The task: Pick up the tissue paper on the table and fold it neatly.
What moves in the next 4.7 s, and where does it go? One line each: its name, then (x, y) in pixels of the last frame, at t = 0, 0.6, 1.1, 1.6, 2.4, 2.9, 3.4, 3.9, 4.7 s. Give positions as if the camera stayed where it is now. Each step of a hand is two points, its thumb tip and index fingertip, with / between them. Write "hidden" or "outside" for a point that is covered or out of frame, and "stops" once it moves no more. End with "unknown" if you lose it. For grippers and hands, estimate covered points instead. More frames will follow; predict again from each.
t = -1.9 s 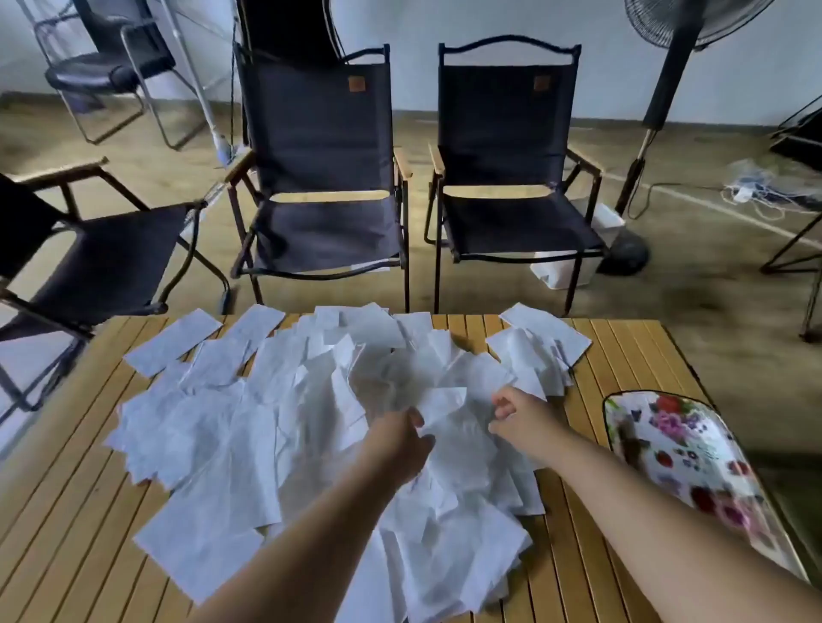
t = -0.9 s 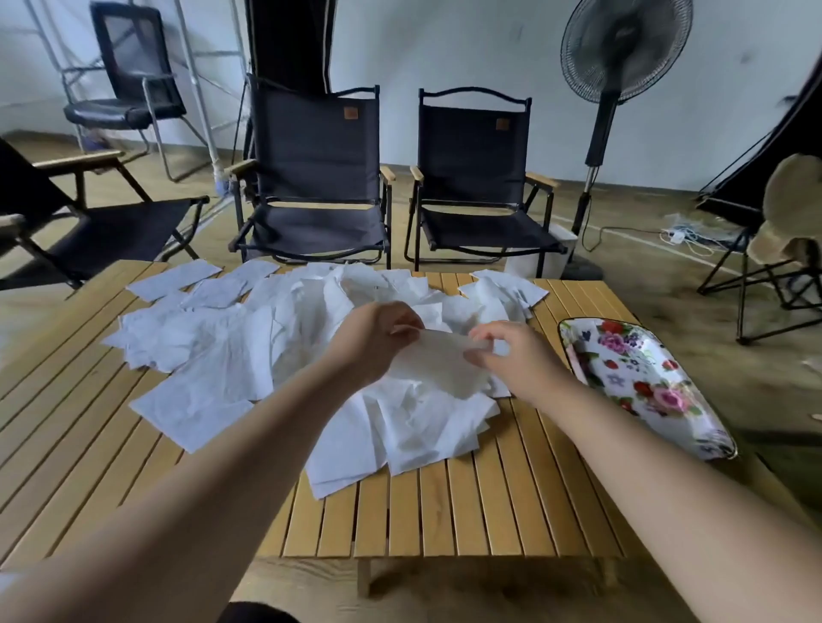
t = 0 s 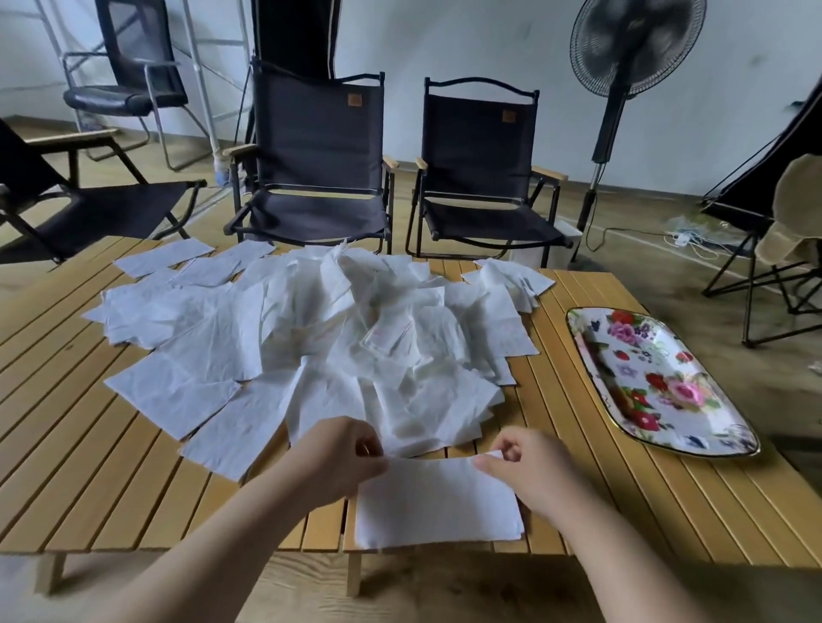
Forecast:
white tissue: (443, 411) (435, 412) (435, 445) (430, 451) (426, 429) (438, 495) (423, 497) hidden hidden
white tissue: hidden hidden hidden hidden hidden (423, 413) (400, 413) (442, 442) (440, 502)
left hand: (387, 457)/(379, 462) (396, 432)/(399, 394) (411, 416)/(415, 430) (394, 424)/(406, 429) (409, 433)/(411, 428) (382, 452)/(379, 460) (306, 420)/(316, 429) (409, 446)/(404, 403) (384, 422)/(390, 392)
right hand: (471, 452)/(492, 459) (474, 404)/(470, 399) (455, 418)/(452, 395) (464, 426)/(464, 416) (450, 429)/(450, 424) (459, 447)/(474, 445) (412, 399)/(403, 395) (470, 392)/(469, 393) (446, 423)/(447, 388)

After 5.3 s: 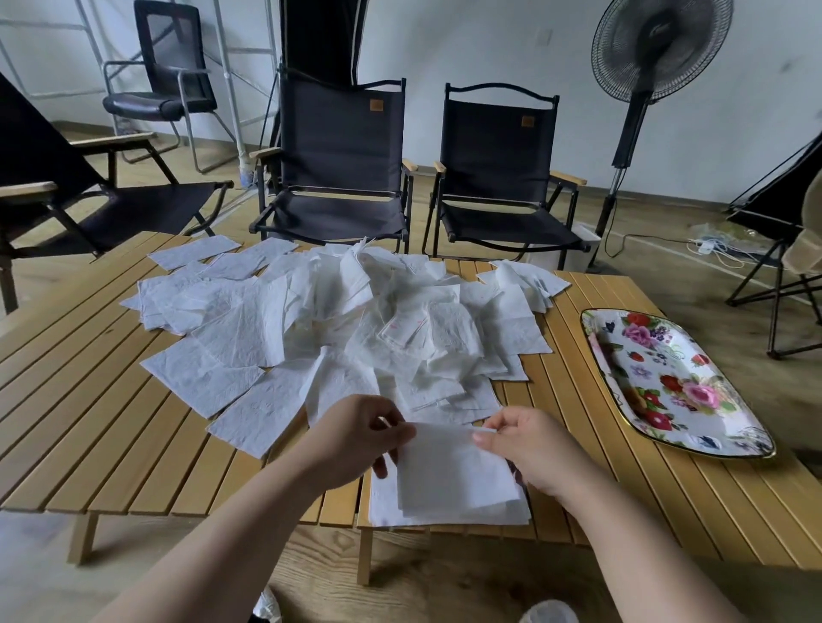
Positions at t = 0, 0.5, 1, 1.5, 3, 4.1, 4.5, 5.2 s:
white tissue: (453, 469) (437, 474) (437, 474) (437, 474) hidden hidden hidden hidden
white tissue: (342, 385) (342, 385) (342, 385) (307, 386) (448, 495) stops
white tissue: hidden hidden hidden hidden (335, 411) (335, 411) (335, 410) (429, 440)
left hand: (411, 424)/(403, 440) (352, 404)/(349, 416) (296, 380)/(307, 384) (302, 387)/(314, 387) (318, 392)/(325, 393) (305, 394)/(315, 368) (316, 390)/(328, 369) (385, 421)/(392, 399)
right hand: (470, 432)/(480, 441) (453, 435)/(476, 444) (354, 413)/(370, 414) (371, 392)/(368, 385) (430, 419)/(443, 414) (363, 399)/(362, 406) (367, 411)/(368, 411) (462, 403)/(454, 385)

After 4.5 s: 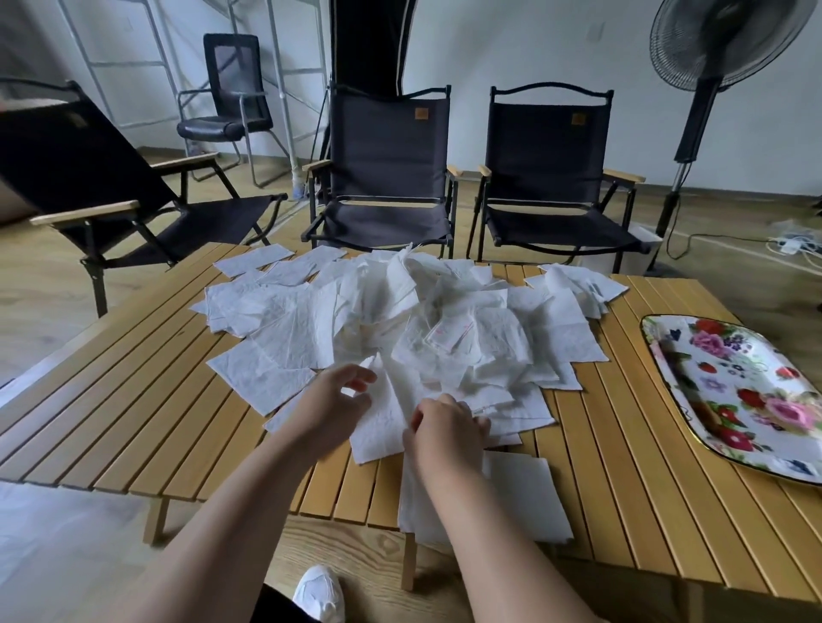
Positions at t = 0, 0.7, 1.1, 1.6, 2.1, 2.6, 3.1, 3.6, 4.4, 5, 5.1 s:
white tissue: (383, 414) (478, 447) (490, 503) (461, 495) (461, 495) (461, 495) hidden hidden hidden hidden hidden
white tissue: hidden hidden (485, 420) (482, 417) (474, 407) (456, 434) (459, 496) (459, 496) (459, 496) hidden hidden
white tissue: hidden hidden hidden hidden (479, 432) (478, 429) (477, 427) (466, 415) (458, 435) (465, 484) (464, 484)
left hand: (364, 393)/(376, 373) (432, 427)/(438, 405) (440, 462)/(433, 466) (415, 432)/(400, 436) (432, 432)/(418, 382) (433, 410)/(416, 432) (404, 425)/(394, 444) (453, 421)/(451, 386) (448, 427)/(455, 420) (420, 467)/(412, 468) (422, 466)/(413, 468)
right hand: (413, 415)/(414, 415) (512, 411)/(504, 393) (536, 457)/(540, 455) (527, 426)/(519, 413) (522, 392)/(521, 399) (504, 397)/(501, 400) (503, 438)/(508, 433) (488, 400)/(492, 409) (485, 420)/(486, 423) (490, 446)/(497, 444) (491, 450)/(497, 446)

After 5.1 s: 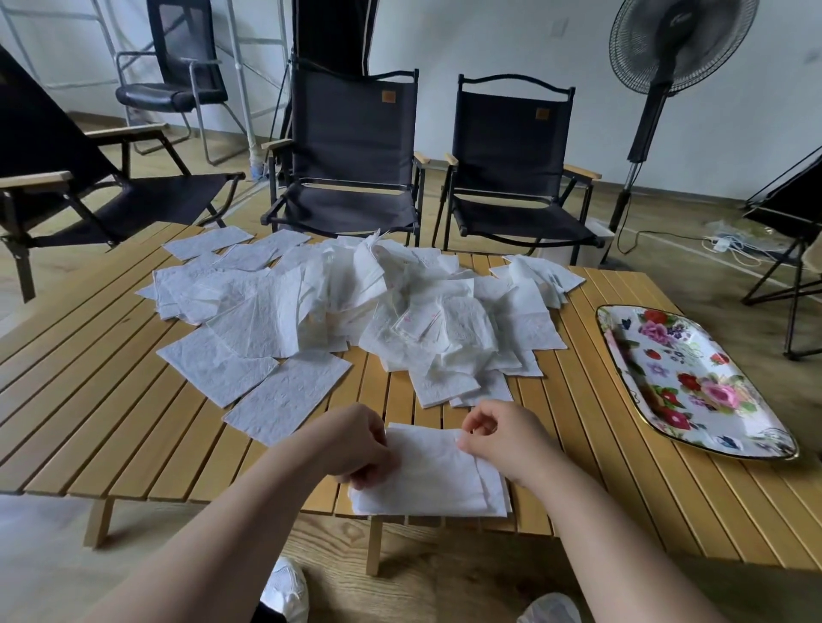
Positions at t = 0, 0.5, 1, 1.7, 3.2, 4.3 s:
white tissue: (430, 469) (411, 482) (411, 482) (411, 482) hidden hidden
white tissue: (288, 396) (288, 396) (296, 378) (466, 443) (430, 464) hidden
white tissue: hidden hidden hidden hidden (451, 363) (414, 439)
left hand: (391, 453)/(381, 456) (305, 419)/(287, 389) (278, 381)/(281, 382) (413, 416)/(419, 422) (421, 377)/(390, 329) (347, 380)/(350, 378)
right hand: (458, 436)/(464, 432) (379, 393)/(368, 362) (349, 384)/(345, 387) (496, 417)/(500, 424) (466, 347)/(466, 332) (383, 370)/(397, 342)

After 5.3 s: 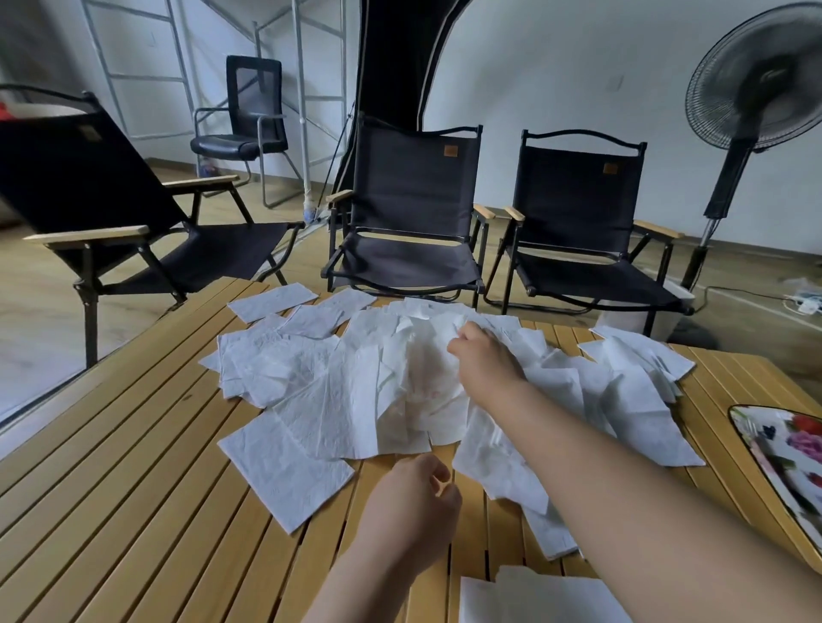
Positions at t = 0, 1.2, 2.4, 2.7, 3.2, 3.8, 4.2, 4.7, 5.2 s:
white tissue: (439, 349) outside outside hidden hidden hidden hidden hidden hidden
white tissue: hidden (554, 510) (562, 554) outside outside outside hidden hidden hidden
white tissue with pink marks: hidden (496, 443) (496, 443) (496, 443) (489, 438) (546, 502) outside outside outside
left hand: (451, 470)/(451, 461) (460, 514)/(465, 511) (456, 515)/(466, 514) (481, 517)/(486, 512) (440, 473)/(453, 459) (513, 487)/(517, 469) (562, 578)/(547, 590) (529, 541)/(522, 542) (544, 567)/(539, 560)
right hand: (467, 355)/(461, 357) (544, 453)/(538, 456) (604, 554)/(591, 538) (595, 542)/(608, 541) (534, 480)/(521, 469) (586, 491)/(573, 488) (627, 579)/(628, 583) (596, 580)/(617, 599) (590, 591)/(599, 586)

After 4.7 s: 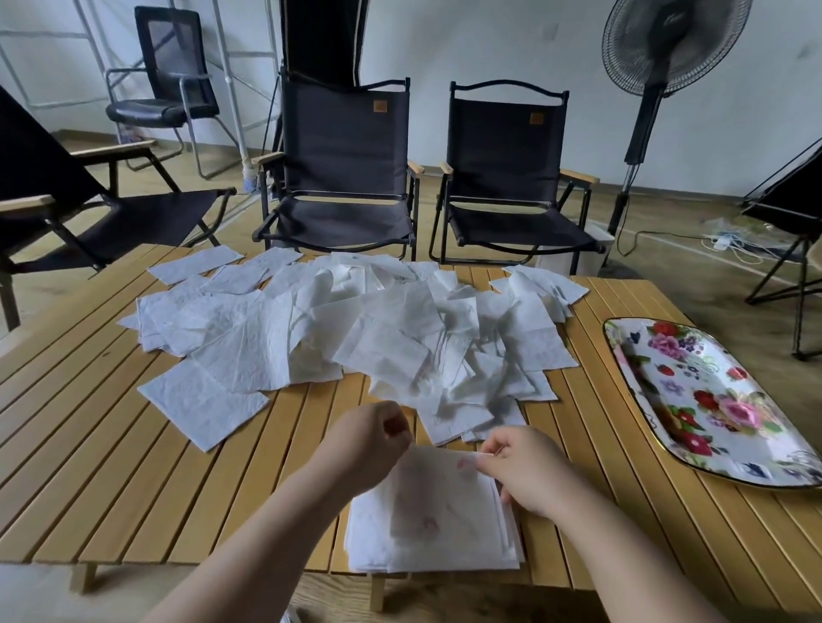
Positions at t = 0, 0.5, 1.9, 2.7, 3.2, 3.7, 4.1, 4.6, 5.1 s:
white tissue with pink marks: (443, 498) (439, 497) (424, 520) hidden hidden hidden hidden hidden hidden
white tissue with pink marks: hidden hidden (384, 379) (427, 515) (421, 544) stops
white tissue: hidden hidden hidden hidden (409, 447) (422, 494) (417, 491) stops
white tissue: hidden hidden hidden hidden hidden (403, 385) (403, 385) (402, 383) (416, 403)
left hand: (411, 430)/(407, 433) (420, 446)/(416, 441) (303, 396)/(304, 399) (387, 484)/(389, 498) (376, 425)/(382, 438) (376, 485)/(370, 498) (360, 418)/(349, 444) (339, 408)/(337, 428) (395, 409)/(381, 358)
right hand: (467, 454)/(480, 464) (458, 459)/(466, 456) (407, 385)/(394, 374) (450, 472)/(448, 451) (440, 458)/(449, 463) (459, 500)/(468, 511) (446, 412)/(448, 419) (434, 397)/(431, 403) (453, 399)/(456, 407)

